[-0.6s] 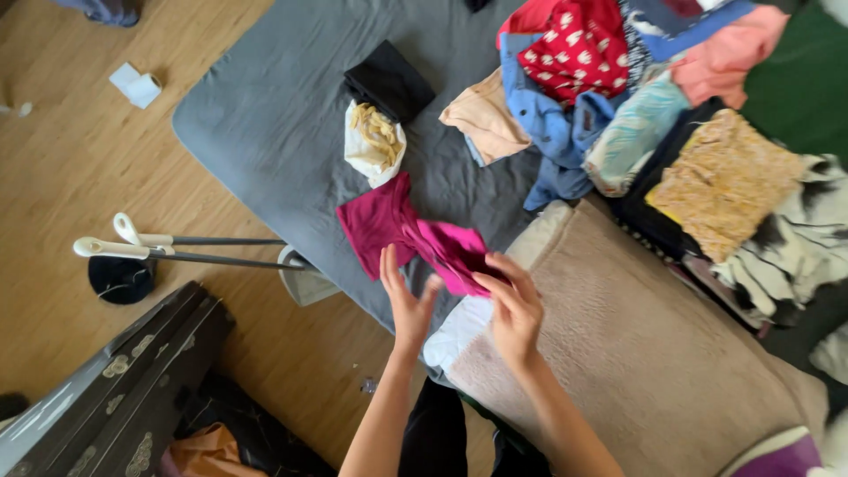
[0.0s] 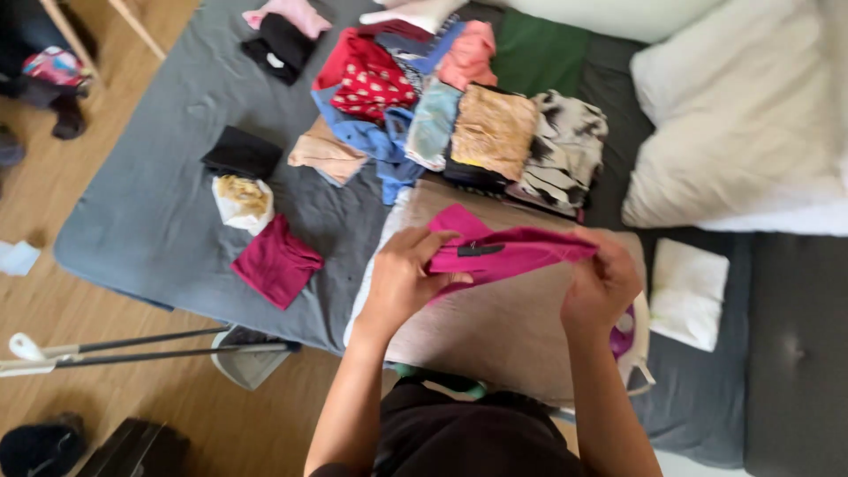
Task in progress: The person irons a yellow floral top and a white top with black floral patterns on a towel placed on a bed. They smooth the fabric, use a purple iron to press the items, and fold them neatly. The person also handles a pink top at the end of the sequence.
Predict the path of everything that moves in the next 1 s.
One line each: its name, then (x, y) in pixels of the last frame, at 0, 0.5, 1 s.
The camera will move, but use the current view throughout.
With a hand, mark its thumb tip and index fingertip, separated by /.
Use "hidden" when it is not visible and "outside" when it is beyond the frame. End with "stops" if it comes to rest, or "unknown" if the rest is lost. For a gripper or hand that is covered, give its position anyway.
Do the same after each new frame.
bright pink top: (497, 252) (613, 285) (630, 307)
left hand: (474, 285)/(461, 237) (632, 268)/(638, 223) (676, 280)/(698, 279)
right hand: (578, 245)/(582, 234) (651, 267)/(653, 252) (611, 304)/(625, 281)

